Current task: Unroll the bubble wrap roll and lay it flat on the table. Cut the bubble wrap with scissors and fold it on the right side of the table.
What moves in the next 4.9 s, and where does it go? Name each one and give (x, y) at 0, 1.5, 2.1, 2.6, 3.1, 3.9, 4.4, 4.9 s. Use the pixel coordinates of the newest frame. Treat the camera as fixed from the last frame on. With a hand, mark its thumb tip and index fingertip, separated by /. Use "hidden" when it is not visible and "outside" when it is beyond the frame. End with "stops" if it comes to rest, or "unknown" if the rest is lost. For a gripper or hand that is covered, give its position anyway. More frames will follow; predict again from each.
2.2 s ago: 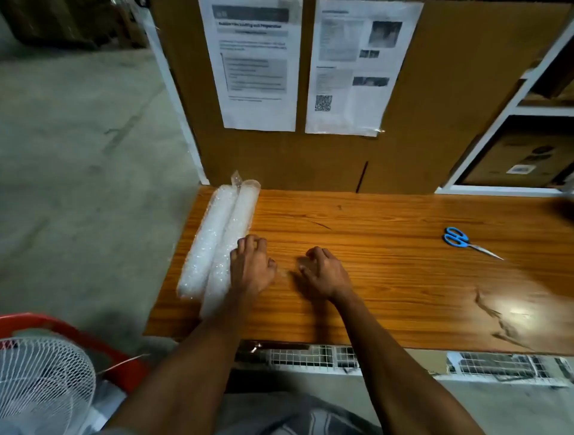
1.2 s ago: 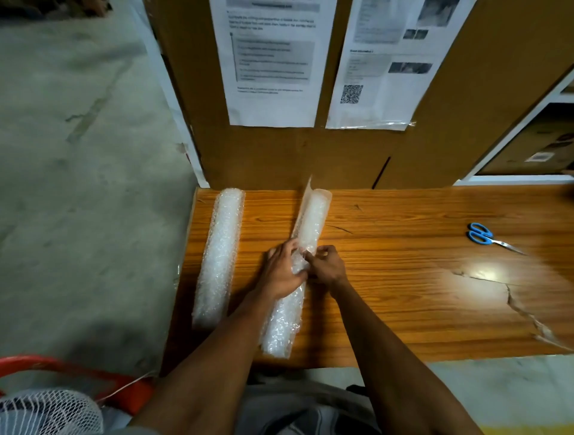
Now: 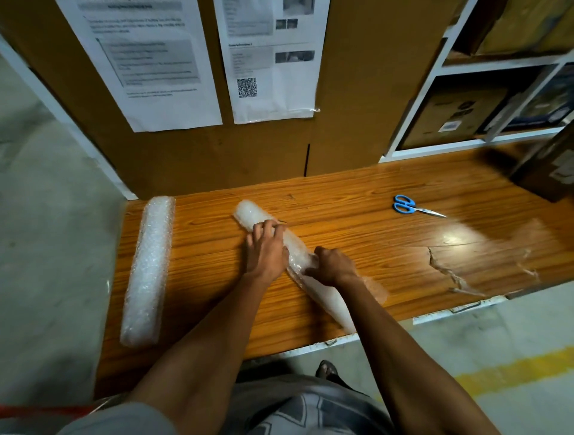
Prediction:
thin bubble wrap roll: (297, 261) (250, 257) (243, 258) (231, 255) (234, 254) (240, 254) stops
blue-handled scissors: (415, 208) (415, 208) (415, 208) (415, 208) (415, 208) (415, 208) (408, 214) (394, 213)
left hand: (286, 248)/(285, 229) (269, 256)/(264, 238) (266, 268)/(263, 250) (249, 268)/(243, 253) (302, 280)/(295, 251) (360, 254)/(356, 239) (361, 240)/(365, 228) (369, 235)/(373, 219)
right hand: (303, 270)/(318, 257) (349, 240)/(361, 229) (365, 247)/(364, 239) (369, 240)/(377, 226) (345, 262)/(346, 239) (418, 221)/(418, 207) (415, 220)/(419, 211) (399, 219)/(398, 212)

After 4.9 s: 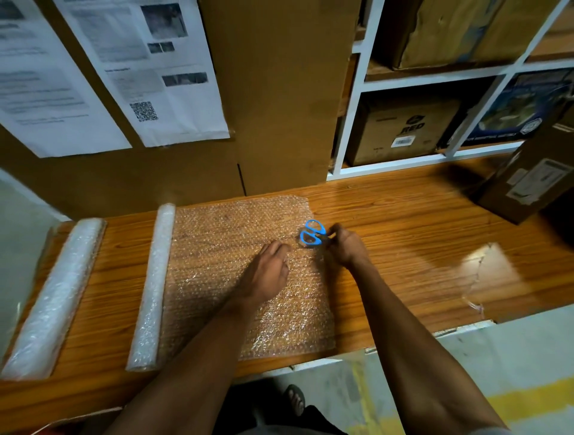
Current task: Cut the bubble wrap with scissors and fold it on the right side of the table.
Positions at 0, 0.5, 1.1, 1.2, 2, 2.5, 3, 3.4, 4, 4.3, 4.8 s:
blue-handled scissors: (326, 237) (264, 256) (214, 285) (211, 294) (216, 312) (210, 347) (207, 396) (210, 395) (227, 389) (231, 392) (228, 388)
left hand: (285, 264)/(291, 245) (257, 267)/(255, 246) (215, 291)/(231, 299) (219, 307)/(230, 314) (226, 327)/(231, 326) (218, 364)/(227, 370) (211, 413)/(217, 422) (219, 402)/(221, 422) (238, 399)/(241, 416) (241, 400)/(245, 418) (238, 406)/(241, 413)
right hand: (329, 244)/(330, 236) (276, 252)/(271, 255) (218, 275)/(213, 280) (214, 282)/(211, 284) (247, 361)/(248, 313) (249, 348)/(246, 337) (238, 349)/(242, 340) (243, 363)/(241, 348) (269, 369)/(249, 338) (273, 366)/(250, 337) (274, 369)/(249, 339)

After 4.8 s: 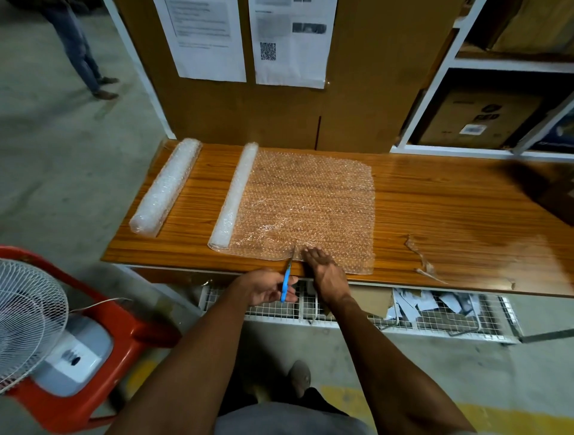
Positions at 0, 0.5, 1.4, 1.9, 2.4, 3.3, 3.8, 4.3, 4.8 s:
blue-handled scissors: (288, 270) (290, 265) (295, 255) (296, 255) (297, 247) (298, 242) (299, 237) (302, 232) (305, 227)
left hand: (294, 283)/(292, 292) (298, 273)/(295, 290) (301, 264)/(300, 275) (299, 265)/(298, 276) (299, 257)/(304, 260) (298, 253)/(303, 257) (298, 250)/(303, 253) (302, 241)/(307, 247) (309, 236)/(306, 247)
right hand: (322, 274)/(307, 246) (318, 283)/(305, 252) (318, 278)/(306, 253) (305, 259)/(313, 236) (305, 260)/(312, 236) (300, 265)/(312, 231) (299, 263)/(313, 230) (303, 257)/(308, 222) (305, 260)/(316, 217)

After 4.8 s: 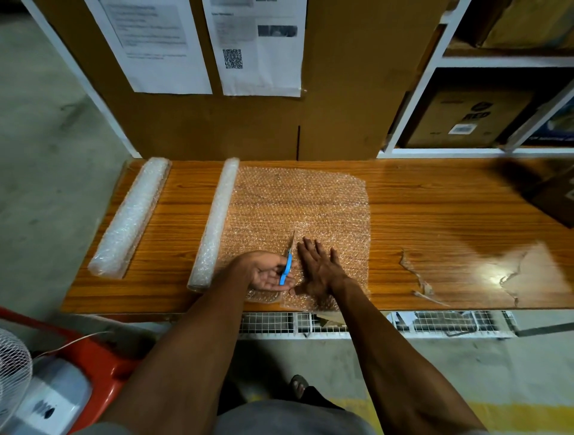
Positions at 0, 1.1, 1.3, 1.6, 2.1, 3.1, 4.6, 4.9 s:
thin bubble wrap roll: (215, 222) (216, 224) (215, 226) (218, 225) (218, 223) (222, 217) (223, 211) (224, 208)
blue-handled scissors: (290, 257) (293, 247) (295, 243) (297, 237) (296, 233) (301, 218) (299, 209) (302, 204)
left hand: (295, 267)/(292, 279) (293, 258)/(299, 261) (296, 253)/(301, 262) (299, 245)/(304, 253) (296, 243)/(300, 250) (306, 226)/(305, 236) (298, 221)/(304, 225) (303, 212)/(308, 216)
right hand: (293, 292)/(302, 241) (298, 273)/(304, 238) (301, 277)/(306, 230) (302, 278)/(306, 224) (299, 267)/(305, 225) (308, 248)/(312, 211) (313, 214)/(323, 198) (313, 213)/(323, 198)

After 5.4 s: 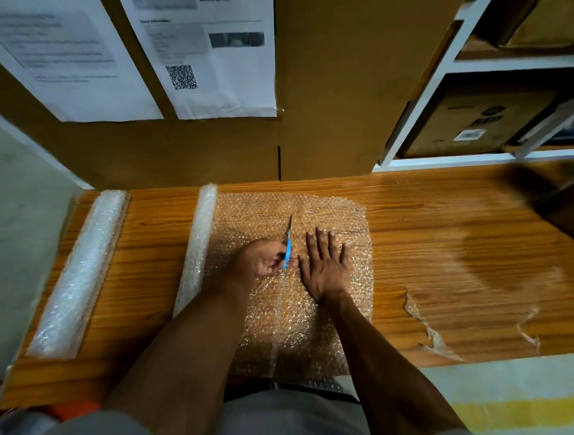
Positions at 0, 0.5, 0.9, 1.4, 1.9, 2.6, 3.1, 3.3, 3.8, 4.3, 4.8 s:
thin bubble wrap roll: (196, 251) (198, 249) (200, 244) (202, 240) (202, 238) (192, 270) stops
blue-handled scissors: (289, 242) (290, 229) (293, 224) (293, 219) (292, 213) (265, 224) (256, 241) (254, 242) (256, 246) stops
cut bubble wrap sheet: hidden hidden hidden hidden hidden (324, 284) (331, 294) stops
left hand: (286, 253)/(295, 257) (296, 240)/(299, 243) (301, 226)/(300, 240) (297, 227)/(299, 233) (297, 219)/(299, 225) (263, 234)/(253, 230) (249, 252)/(241, 247) (246, 257)/(238, 249) (241, 257)/(236, 249) (306, 270)/(298, 246) (299, 269)/(299, 247)
right hand: (303, 256)/(314, 232) (302, 256)/(314, 233) (302, 255)/(314, 232) (302, 255)/(314, 232) (303, 255)/(314, 232) (304, 255)/(313, 233) (311, 264)/(319, 240) (312, 266)/(319, 241) (311, 268)/(318, 242) (332, 267)/(336, 254) (356, 277)/(382, 262)

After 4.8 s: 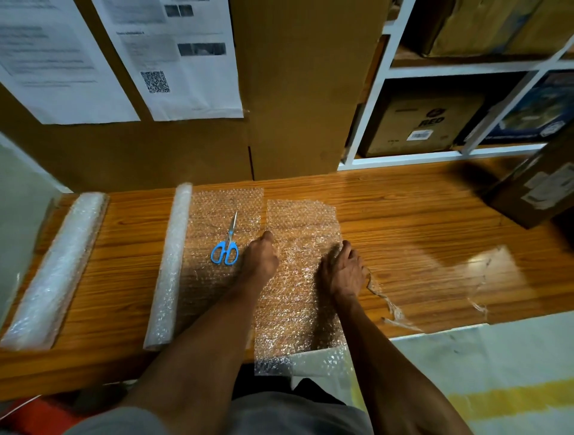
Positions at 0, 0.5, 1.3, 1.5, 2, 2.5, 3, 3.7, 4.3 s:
cut bubble wrap sheet: (300, 281) (300, 286) (285, 292) (292, 295) (297, 268) (314, 240) (322, 239) (338, 248) (393, 233)
left hand: (271, 256)/(270, 236) (270, 263)/(269, 258) (253, 264)/(253, 247) (253, 257)/(256, 251) (247, 228)/(249, 218) (269, 193)/(273, 188) (279, 202)/(280, 185) (293, 177)/(290, 192) (370, 186)/(360, 179)
right hand: (323, 260)/(346, 246) (334, 268)/(342, 252) (339, 262)/(355, 252) (349, 258)/(364, 245) (361, 239)/(363, 226) (386, 208)/(391, 194) (396, 204)/(397, 202) (402, 204)/(399, 204) (459, 199)/(438, 204)

